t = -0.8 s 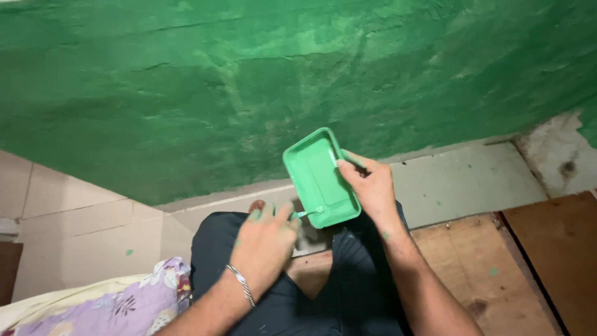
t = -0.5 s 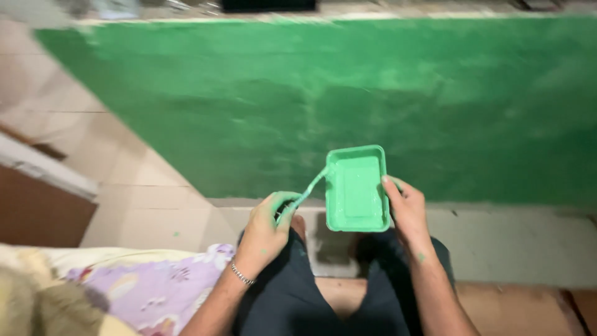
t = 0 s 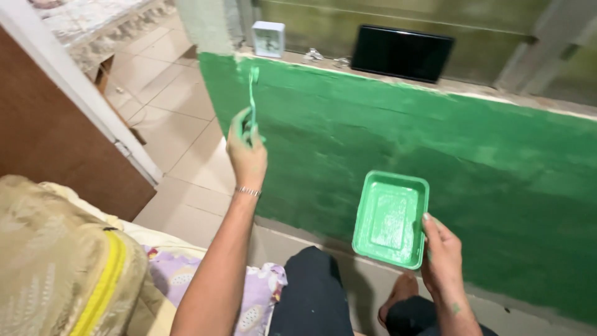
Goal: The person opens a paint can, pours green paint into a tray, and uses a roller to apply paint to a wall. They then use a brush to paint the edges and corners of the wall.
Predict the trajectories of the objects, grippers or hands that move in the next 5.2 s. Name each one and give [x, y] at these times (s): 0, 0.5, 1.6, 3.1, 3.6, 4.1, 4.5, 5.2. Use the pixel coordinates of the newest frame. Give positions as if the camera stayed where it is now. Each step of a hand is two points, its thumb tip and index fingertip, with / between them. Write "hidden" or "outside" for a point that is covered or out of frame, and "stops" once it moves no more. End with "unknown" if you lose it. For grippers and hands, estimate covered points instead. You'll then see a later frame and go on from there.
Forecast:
green plastic paint tray: [391, 219] [334, 194] [337, 198] [337, 204] [391, 229] [457, 246] [459, 246] [449, 244]
paint-covered toothbrush: [252, 105] [244, 87] [253, 81] [249, 88] [319, 138] [430, 118] [435, 101] [430, 99]
left hand: [254, 128]/[249, 110] [244, 113]/[240, 96] [256, 106]/[252, 90] [251, 115]/[248, 98] [309, 155]/[313, 139] [391, 128]/[419, 115] [397, 109]/[423, 99] [391, 105]/[418, 96]
right hand: [428, 219]/[415, 214] [369, 188]/[357, 185] [368, 192]/[358, 191] [368, 198]/[359, 197] [427, 233]/[414, 229] [502, 262]/[482, 250] [505, 261]/[485, 248] [492, 257]/[471, 247]

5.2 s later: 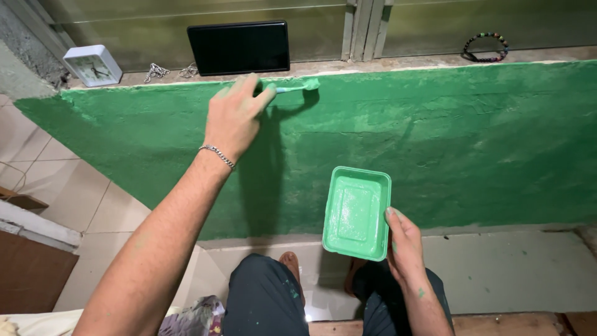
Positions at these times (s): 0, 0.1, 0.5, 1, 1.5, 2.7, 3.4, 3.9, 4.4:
green plastic paint tray: [357, 213] [359, 213] [355, 213] [359, 202] [358, 198] [359, 197] [346, 193] stops
paint-covered toothbrush: [285, 90] [278, 88] [282, 92] [264, 95] [255, 91] [236, 97] [230, 99] [211, 96] [149, 109]
left hand: [252, 105]/[272, 91] [245, 104]/[263, 91] [249, 109]/[268, 93] [235, 114]/[251, 96] [224, 108]/[242, 94] [209, 118]/[223, 99] [202, 117]/[217, 102] [186, 116]/[199, 100] [130, 131]/[136, 117]
right hand: [391, 212]/[375, 208] [393, 212]/[377, 208] [390, 212]/[374, 208] [393, 202]/[378, 197] [395, 197]/[379, 192] [395, 195]/[379, 192] [382, 189]/[367, 186] [380, 187]/[365, 183] [378, 187]/[363, 183]

